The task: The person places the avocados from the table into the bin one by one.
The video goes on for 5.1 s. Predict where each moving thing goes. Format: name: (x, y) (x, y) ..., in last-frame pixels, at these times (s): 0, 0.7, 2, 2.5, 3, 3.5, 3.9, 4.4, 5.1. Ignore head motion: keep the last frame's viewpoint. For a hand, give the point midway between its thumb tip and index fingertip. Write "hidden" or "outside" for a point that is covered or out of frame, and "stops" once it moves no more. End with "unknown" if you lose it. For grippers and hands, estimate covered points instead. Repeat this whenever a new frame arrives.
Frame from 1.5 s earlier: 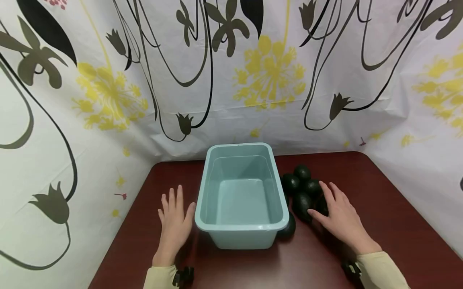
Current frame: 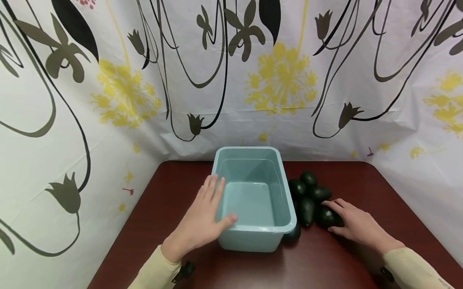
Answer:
dark green avocado: (330, 216) (332, 216) (337, 203) (336, 197) (333, 191) (328, 186) (319, 180) (314, 174) (297, 172)
right hand: (329, 216) (332, 217) (333, 202) (333, 196) (330, 190) (326, 185) (321, 180) (312, 175) (296, 172)

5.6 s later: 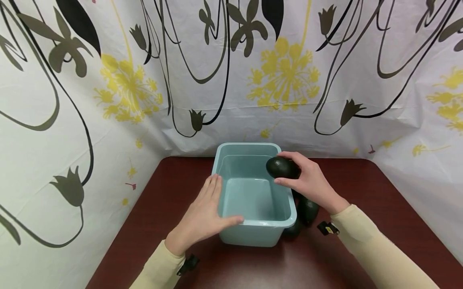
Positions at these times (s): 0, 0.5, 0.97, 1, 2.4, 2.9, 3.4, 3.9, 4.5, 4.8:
dark green avocado: (282, 168) (271, 172) (267, 177) (267, 177) (257, 182) (256, 183) (255, 183) (259, 190) stops
right hand: (281, 168) (270, 174) (265, 179) (265, 179) (255, 185) (255, 185) (254, 184) (254, 183) (255, 181) (258, 177)

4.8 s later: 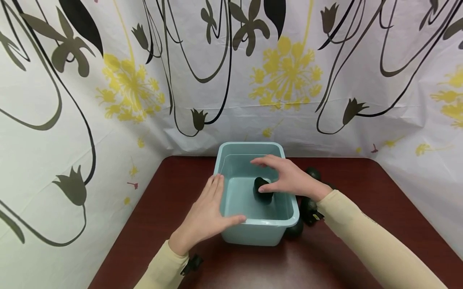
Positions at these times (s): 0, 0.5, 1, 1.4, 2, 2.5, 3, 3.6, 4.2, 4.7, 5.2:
dark green avocado: (309, 209) (309, 209) (309, 209) (309, 209) (309, 209) (309, 209) (314, 208) (317, 215) (317, 215) (319, 210) (320, 204)
right hand: (260, 177) (269, 175) (290, 170) (301, 174) (308, 184) (308, 197) (310, 206) (314, 216) (318, 215) (320, 209) (321, 203)

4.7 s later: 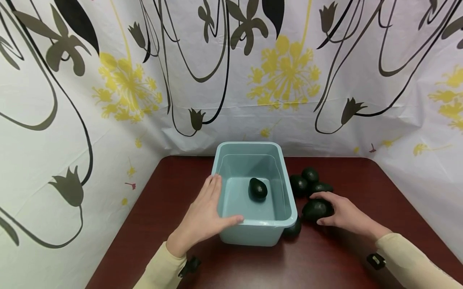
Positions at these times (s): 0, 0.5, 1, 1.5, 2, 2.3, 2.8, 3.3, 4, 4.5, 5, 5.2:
dark green avocado: (317, 210) (318, 205) (316, 199) (316, 190) (314, 182) (311, 178) (304, 175) (299, 171) (290, 167) (281, 168) (270, 172) (266, 174)
right hand: (318, 209) (319, 203) (318, 198) (320, 190) (318, 182) (315, 178) (311, 174) (305, 171) (296, 168) (287, 169) (277, 173) (273, 174)

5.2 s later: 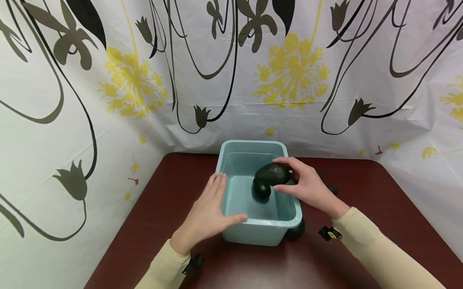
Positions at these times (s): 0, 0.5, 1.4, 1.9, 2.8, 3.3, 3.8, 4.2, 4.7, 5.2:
dark green avocado: (273, 174) (261, 175) (257, 178) (257, 181) (261, 217) stops
right hand: (279, 174) (267, 176) (260, 179) (260, 181) (261, 180) (266, 177) (280, 176) (294, 176) (305, 180) (308, 188)

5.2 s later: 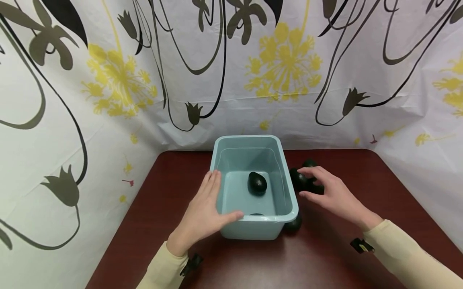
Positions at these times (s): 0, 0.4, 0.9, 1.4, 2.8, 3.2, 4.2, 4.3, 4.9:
dark green avocado: (293, 223) (293, 223) (293, 223) (293, 223) (298, 217) (301, 211) (307, 207) (307, 206) (310, 195)
right hand: (304, 183) (304, 190) (299, 202) (295, 211) (294, 215) (297, 211) (307, 207) (308, 206) (315, 194)

